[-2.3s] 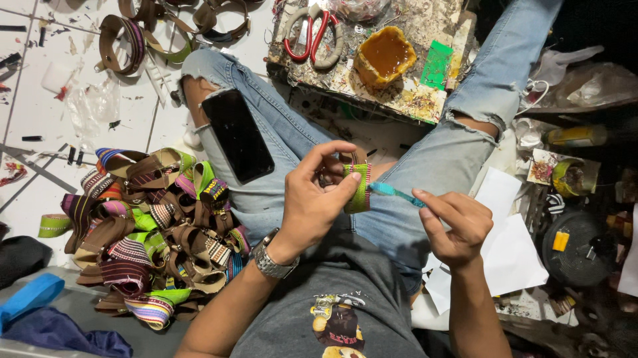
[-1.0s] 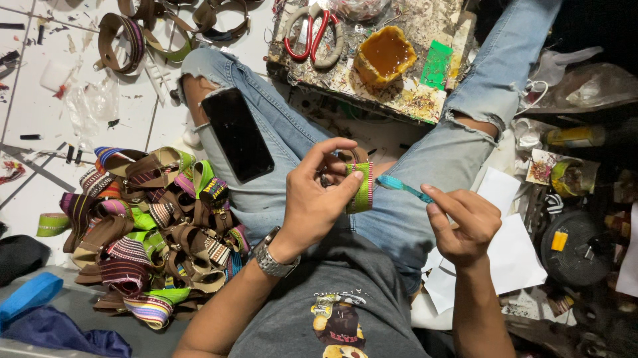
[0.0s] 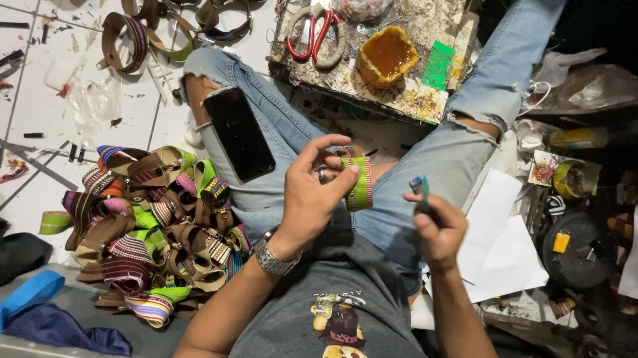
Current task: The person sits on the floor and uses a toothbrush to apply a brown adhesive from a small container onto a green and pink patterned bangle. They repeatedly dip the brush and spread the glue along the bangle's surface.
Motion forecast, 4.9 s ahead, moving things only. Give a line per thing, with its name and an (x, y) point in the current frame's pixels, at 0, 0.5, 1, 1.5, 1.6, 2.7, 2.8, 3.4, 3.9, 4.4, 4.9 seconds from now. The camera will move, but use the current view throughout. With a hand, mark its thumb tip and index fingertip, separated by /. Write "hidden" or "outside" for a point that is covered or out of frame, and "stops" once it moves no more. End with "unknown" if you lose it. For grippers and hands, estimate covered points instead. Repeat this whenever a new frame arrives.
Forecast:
green and pink patterned bangle: (357, 181) (363, 170) (354, 167) (355, 171) (353, 171) (355, 174) (354, 173) (355, 174) (355, 174) (360, 173) (361, 173)
teal toothbrush: (423, 199) (406, 173) (434, 97) (412, 70) (415, 75) (401, 179) (403, 183) (411, 184) (416, 195) (419, 170) (418, 181)
left hand: (354, 168)/(344, 140) (369, 182)/(355, 142) (360, 173)/(350, 141) (355, 171)/(349, 148) (353, 170)/(348, 146) (354, 167)/(340, 132) (353, 167)/(338, 132) (356, 170)/(344, 136) (352, 171)/(342, 136) (362, 181)/(353, 138) (362, 183)/(353, 136)
right hand: (417, 215)/(410, 197) (368, 192)/(372, 188) (444, 117)/(444, 102) (422, 81)/(418, 71) (427, 85)/(421, 75) (411, 187)/(404, 175) (412, 189)/(406, 177) (421, 189)/(416, 179) (429, 197)/(422, 189) (434, 178)/(427, 167) (434, 185)/(426, 177)

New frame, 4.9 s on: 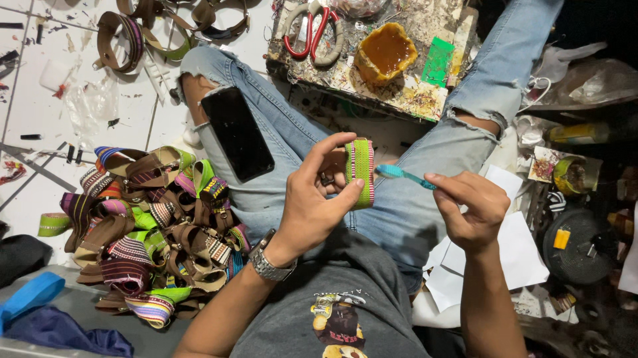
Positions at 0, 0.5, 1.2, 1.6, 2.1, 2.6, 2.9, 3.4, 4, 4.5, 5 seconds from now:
teal toothbrush: (418, 180) (418, 194) (412, 188) (416, 191) (414, 197) (404, 168) (428, 124) (410, 65) (425, 105) (403, 183) (414, 175)
left hand: (361, 182)/(352, 135) (357, 176)/(341, 129) (355, 176)/(336, 125) (358, 176)/(338, 126) (351, 171)/(331, 124) (369, 185)/(352, 138) (357, 175)/(342, 134) (356, 172)/(345, 139) (348, 166)/(338, 132) (354, 168)/(343, 133) (356, 171)/(345, 135)
right hand: (434, 184)/(426, 176) (427, 202)/(421, 190) (424, 194)/(418, 184) (430, 195)/(423, 186) (416, 213)/(404, 196) (368, 190)/(372, 184) (437, 149)/(428, 136) (417, 78)/(417, 67) (436, 117)/(432, 107) (406, 193)/(405, 179) (421, 184)/(419, 171)

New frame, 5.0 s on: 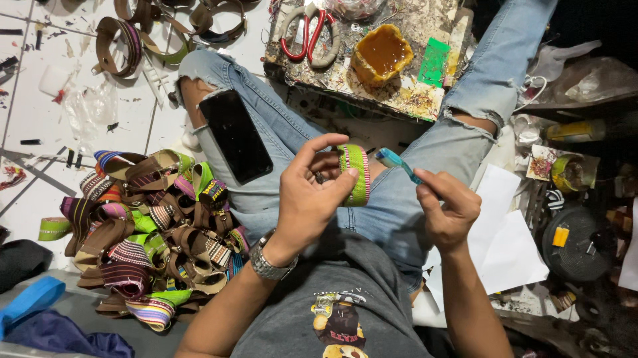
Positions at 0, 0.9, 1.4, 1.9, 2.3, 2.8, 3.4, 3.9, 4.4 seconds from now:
teal toothbrush: (411, 174) (405, 202) (414, 176) (408, 197) (408, 206) (398, 209) (405, 212) (419, 213) (394, 177)
right hand: (418, 183)/(416, 170) (412, 208)/(407, 198) (425, 186)/(422, 174) (425, 197)/(416, 193) (420, 208)/(412, 202) (403, 213)/(398, 202) (415, 216)/(409, 208) (421, 221)/(414, 203) (359, 195)/(364, 190)

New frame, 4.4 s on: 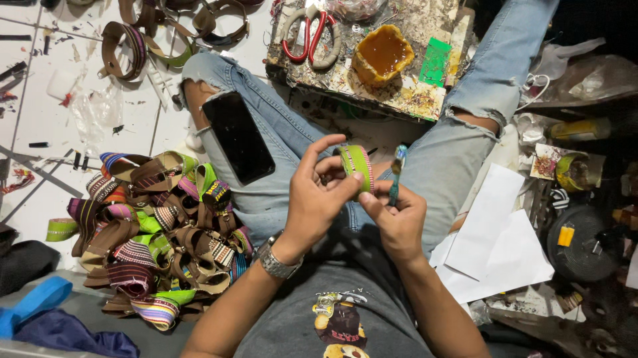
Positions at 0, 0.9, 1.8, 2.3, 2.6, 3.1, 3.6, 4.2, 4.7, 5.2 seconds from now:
green and pink patterned bangle: (357, 170) (347, 160) (346, 167) (351, 173) (348, 172) (347, 170) (353, 175) (354, 177) (349, 176) (349, 174)
teal toothbrush: (396, 177) (411, 70) (420, 106) (393, 182) (395, 193) (402, 201) (412, 180) (419, 191) (403, 211) (408, 208)
left hand: (359, 177)/(341, 137) (347, 169)/(332, 131) (344, 163)/(325, 126) (351, 168)/(332, 129) (347, 165)/(326, 126) (346, 165)/(325, 125) (353, 173)/(336, 130) (354, 173)/(338, 133) (351, 168)/(330, 128) (349, 169)/(331, 128)
right hand: (361, 195)/(366, 190) (423, 86)/(416, 74) (430, 125)/(428, 111) (396, 194)/(395, 177) (399, 202)/(397, 188) (407, 208)/(407, 197) (422, 188)/(419, 178) (429, 200)/(424, 189) (408, 219)/(406, 208) (424, 210)/(416, 207)

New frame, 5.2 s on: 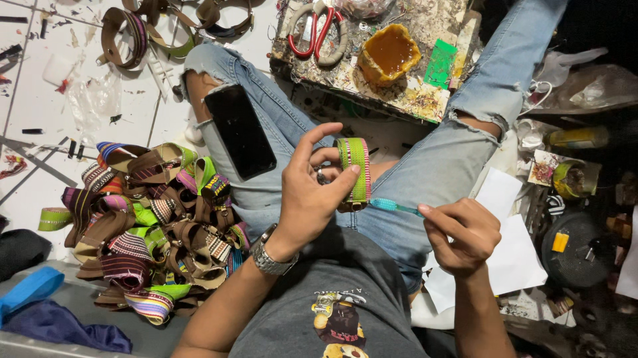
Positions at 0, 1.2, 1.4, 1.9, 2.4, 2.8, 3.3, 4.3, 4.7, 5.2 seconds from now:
teal toothbrush: (411, 210) (415, 196) (416, 204) (414, 204) (411, 207) (410, 200) (408, 183) (404, 209) stops
left hand: (354, 169)/(337, 127) (359, 176)/(348, 133) (357, 175)/(345, 132) (357, 176)/(345, 133) (357, 175)/(345, 132) (357, 174)/(345, 132) (359, 172)/(342, 129) (350, 166)/(329, 125) (347, 163)/(324, 124) (347, 164)/(322, 123)
right hand: (426, 212)/(419, 209) (433, 199)/(425, 195) (435, 205)/(425, 202) (433, 206)/(425, 202) (433, 208)/(422, 205) (430, 203)/(421, 200) (418, 199)/(413, 183) (411, 219)/(409, 205) (412, 221)/(412, 210) (421, 215)/(416, 208)

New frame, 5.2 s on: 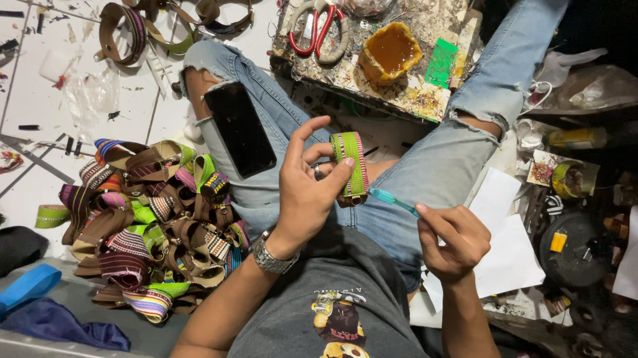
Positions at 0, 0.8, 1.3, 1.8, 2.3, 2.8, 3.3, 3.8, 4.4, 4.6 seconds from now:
green and pink patterned bangle: (350, 168) (360, 164) (372, 183) (364, 172) (369, 179) (359, 168) (365, 182) (361, 160) (366, 148) (359, 146)
teal toothbrush: (408, 208) (449, 187) (440, 179) (410, 191) (435, 173) (410, 167) (419, 183) (417, 161) (431, 155) (431, 154)
left hand: (348, 162)/(324, 121) (360, 182)/(347, 133) (363, 189)/(363, 147) (349, 174)/(356, 135) (355, 184)/(361, 149) (354, 183)/(357, 140) (337, 155)/(349, 129) (364, 183)/(355, 135) (370, 175)/(365, 168) (365, 169)/(366, 171)
right hand: (422, 215)/(417, 207) (427, 209)/(403, 183) (437, 202)/(387, 175) (414, 209)/(375, 189) (436, 194)/(379, 172) (413, 187)/(370, 174) (415, 209)/(373, 188) (410, 188)/(374, 165) (417, 187)/(376, 159) (412, 184)/(378, 154)

